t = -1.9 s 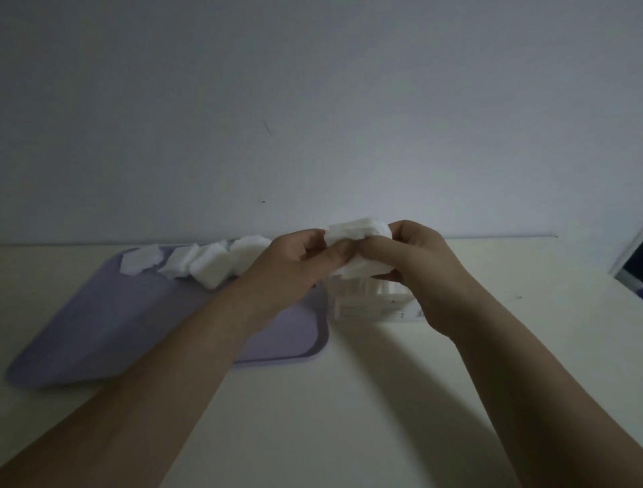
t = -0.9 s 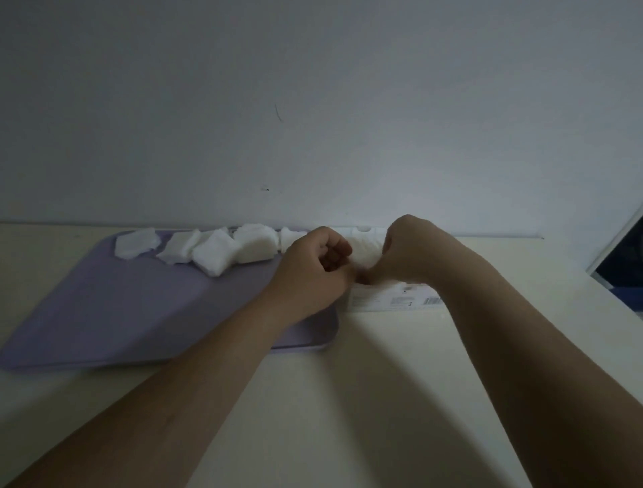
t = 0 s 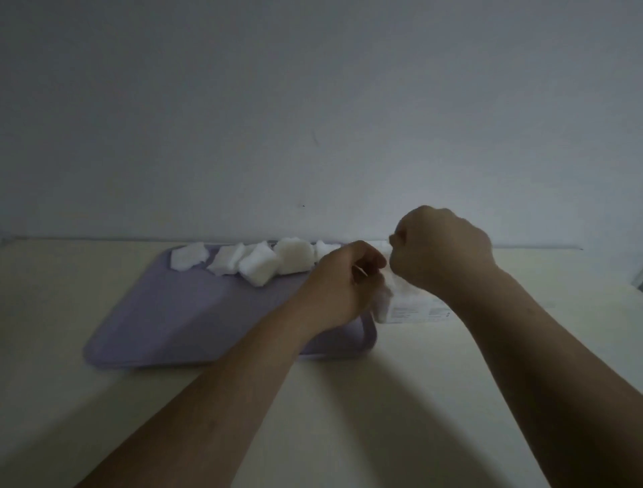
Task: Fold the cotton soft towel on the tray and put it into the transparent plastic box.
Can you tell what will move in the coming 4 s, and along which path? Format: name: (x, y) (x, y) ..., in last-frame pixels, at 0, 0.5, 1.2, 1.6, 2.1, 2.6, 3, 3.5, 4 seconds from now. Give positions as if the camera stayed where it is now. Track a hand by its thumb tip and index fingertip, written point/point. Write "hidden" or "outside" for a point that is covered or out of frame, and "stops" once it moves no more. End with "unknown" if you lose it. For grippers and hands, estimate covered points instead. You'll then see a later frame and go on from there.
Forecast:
stack of white cotton pads: (259, 265) (253, 267) (276, 310) (281, 301) (290, 298) (306, 288) (296, 292) (292, 303) (288, 300)
folded white cotton pad: (189, 256) (201, 255) (222, 300) (204, 293) (203, 316) (295, 317) (287, 312) hidden hidden
left hand: (375, 274)/(383, 272) (203, 275)/(208, 251) (213, 303)/(233, 273) (204, 279)/(202, 258) (206, 321)/(186, 316) (286, 326)/(289, 295) (279, 314)/(275, 289) (295, 318)/(286, 288) (293, 319)/(288, 302)
right hand: (399, 242)/(403, 252) (248, 288)/(251, 255) (279, 306)/(279, 302) (276, 308)/(286, 295) (292, 303)/(291, 298) (300, 299)/(297, 288) (301, 304)/(292, 289) (309, 316)/(293, 299) (298, 325)/(283, 271)

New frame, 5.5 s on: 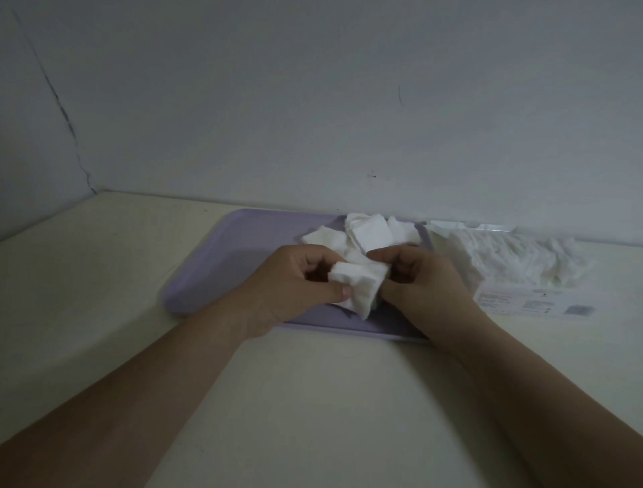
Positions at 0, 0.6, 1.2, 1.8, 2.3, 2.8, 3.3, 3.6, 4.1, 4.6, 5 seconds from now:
stack of white cotton pads: (360, 283) (357, 279) (355, 277) (371, 265) (395, 255) (389, 259) (385, 259) (390, 257) (372, 260) (390, 260) (383, 266)
folded white cotton pad: hidden hidden hidden hidden (340, 253) (325, 263) (326, 258) (345, 263) (355, 275) hidden hidden
folded white cotton pad: (325, 239) (325, 239) (325, 239) hidden hidden hidden hidden hidden hidden (320, 252) (319, 266)
left hand: (349, 294)/(349, 277) (353, 302)/(343, 253) (354, 294)/(355, 269) (347, 267)/(356, 250) (339, 251)/(323, 247) (314, 256)/(319, 244) (324, 253)/(322, 240) (346, 261)/(342, 245) (353, 274)/(346, 259) (313, 255)/(318, 243) (314, 257)/(309, 255)
right hand: (379, 287)/(372, 261) (356, 299)/(356, 263) (354, 259)/(353, 239) (376, 275)/(377, 244) (398, 266)/(402, 245) (386, 268)/(399, 235) (383, 268)/(395, 234) (374, 266)/(392, 234) (373, 273)/(377, 243) (391, 272)/(398, 232) (381, 274)/(386, 238)

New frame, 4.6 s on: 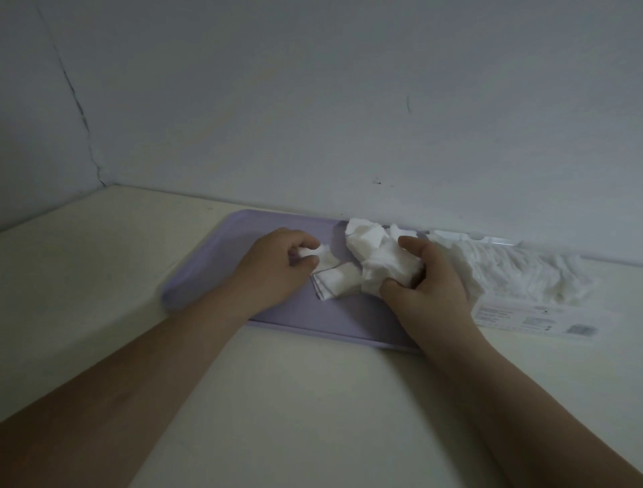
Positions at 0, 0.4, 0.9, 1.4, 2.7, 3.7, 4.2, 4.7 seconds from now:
stack of white cotton pads: (390, 268) (382, 273) (381, 273) (380, 268) (392, 265) (371, 270) (361, 278) (362, 286)
folded white cotton pad: (320, 257) (319, 270) (301, 283) (361, 283) hidden hidden hidden hidden
folded white cotton pad: (338, 282) (338, 282) (338, 282) (338, 282) (355, 271) (354, 292) (351, 300) hidden
left hand: (313, 259)/(319, 247) (315, 261)/(309, 258) (307, 274)/(303, 273) (360, 279)/(351, 270) (355, 277)/(348, 262) (342, 288)/(328, 277) (345, 293)/(335, 282) (354, 312)/(353, 279)
right hand: (390, 280)/(399, 240) (380, 282)/(387, 245) (375, 285)/(391, 240) (368, 277)/(392, 243) (376, 285)/(397, 245) (369, 288)/(383, 246) (362, 301)/(371, 252) (372, 316)/(365, 254)

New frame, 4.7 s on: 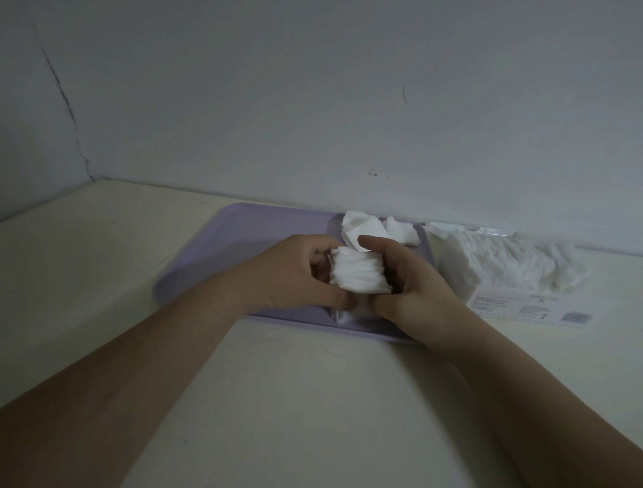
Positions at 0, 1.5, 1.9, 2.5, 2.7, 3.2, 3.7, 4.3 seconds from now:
stack of white cotton pads: (359, 277) (600, 231) (593, 260) (537, 269) hidden hidden hidden hidden
left hand: (350, 303)/(349, 270) (576, 221)/(559, 244) (526, 280)/(530, 281) (518, 283)/(531, 279) (519, 284)/(515, 273) (495, 282)/(505, 279) (410, 243)/(426, 227) (371, 238)/(371, 230)
right hand: (369, 307)/(361, 245) (614, 223)/(589, 233) (584, 248)/(641, 289) (535, 278)/(567, 282) (542, 277)/(558, 291) (553, 265)/(570, 289) (486, 246)/(453, 222) (395, 254)/(387, 244)

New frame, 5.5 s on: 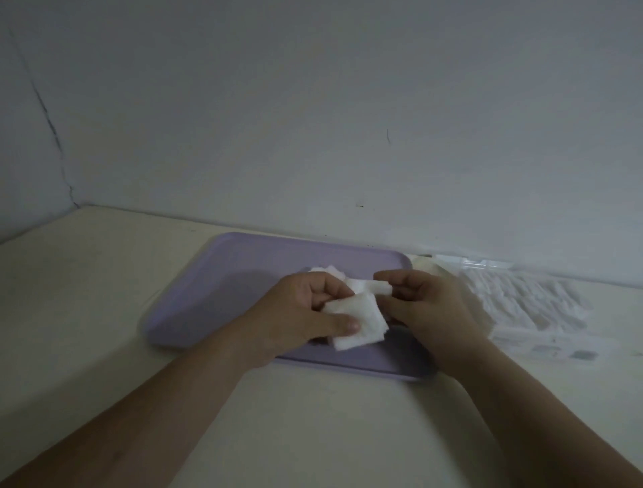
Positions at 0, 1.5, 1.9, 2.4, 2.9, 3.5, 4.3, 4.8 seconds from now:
stack of white cotton pads: (370, 288) (362, 307) (382, 299) (392, 300) (394, 298) (387, 285) (387, 298) (395, 292)
folded white cotton pad: (356, 321) (354, 307) hidden hidden hidden hidden hidden hidden
folded white cotton pad: (327, 273) (327, 273) (340, 285) (342, 301) (331, 286) (355, 305) (333, 274) (346, 297)
left hand: (353, 325)/(352, 297) (366, 325)/(365, 311) (331, 291)/(338, 273) (341, 308)/(333, 283) (335, 304)/(319, 291) (353, 314)/(353, 298) (329, 275)/(319, 269) (335, 295)/(337, 289)
right hand: (377, 304)/(377, 285) (378, 302)/(364, 277) (384, 298)/(382, 272) (392, 304)/(395, 278) (398, 304)/(400, 272) (384, 302)/(395, 276) (394, 294)/(399, 274) (395, 294)/(402, 270)

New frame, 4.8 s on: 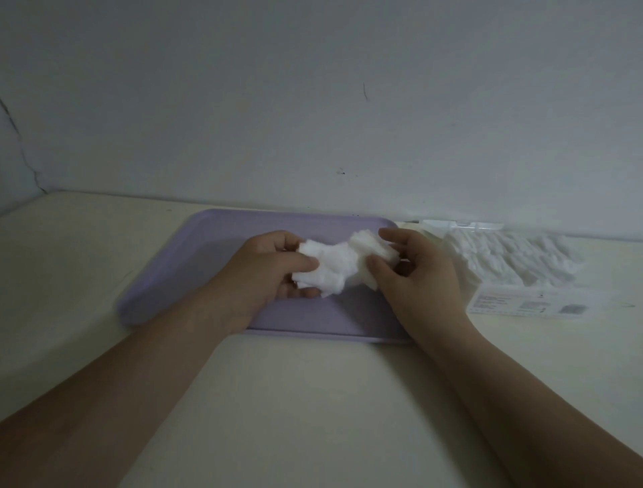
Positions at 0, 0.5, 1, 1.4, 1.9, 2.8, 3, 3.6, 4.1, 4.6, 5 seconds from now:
stack of white cotton pads: (374, 256) (370, 251) (369, 241) (350, 268) (346, 270) (351, 278) (352, 278) (370, 263) (367, 265) (354, 262) (345, 270)
folded white cotton pad: (325, 266) (328, 253) (329, 254) (342, 273) hidden hidden hidden hidden hidden hidden hidden
folded white cotton pad: (319, 270) (319, 270) (319, 270) (319, 270) (319, 270) (319, 270) (320, 275) (312, 291) (310, 288) (331, 288) (331, 281)
left hand: (312, 263)/(313, 256) (319, 253)/(338, 248) (321, 252)/(341, 244) (335, 275)/(325, 261) (334, 281)/(322, 269) (314, 267)/(325, 239) (313, 277)/(318, 279) (311, 276)/(308, 276) (308, 291)/(312, 270) (328, 289)/(332, 270) (332, 290)/(320, 257)
right hand: (374, 258)/(381, 232) (371, 259)/(374, 235) (363, 258)/(373, 230) (366, 272)/(360, 245) (346, 288)/(348, 248) (343, 266)/(342, 242) (347, 302)/(343, 248) (369, 267)/(379, 229) (368, 276)/(377, 233) (357, 287)/(358, 247) (340, 301)/(350, 247)

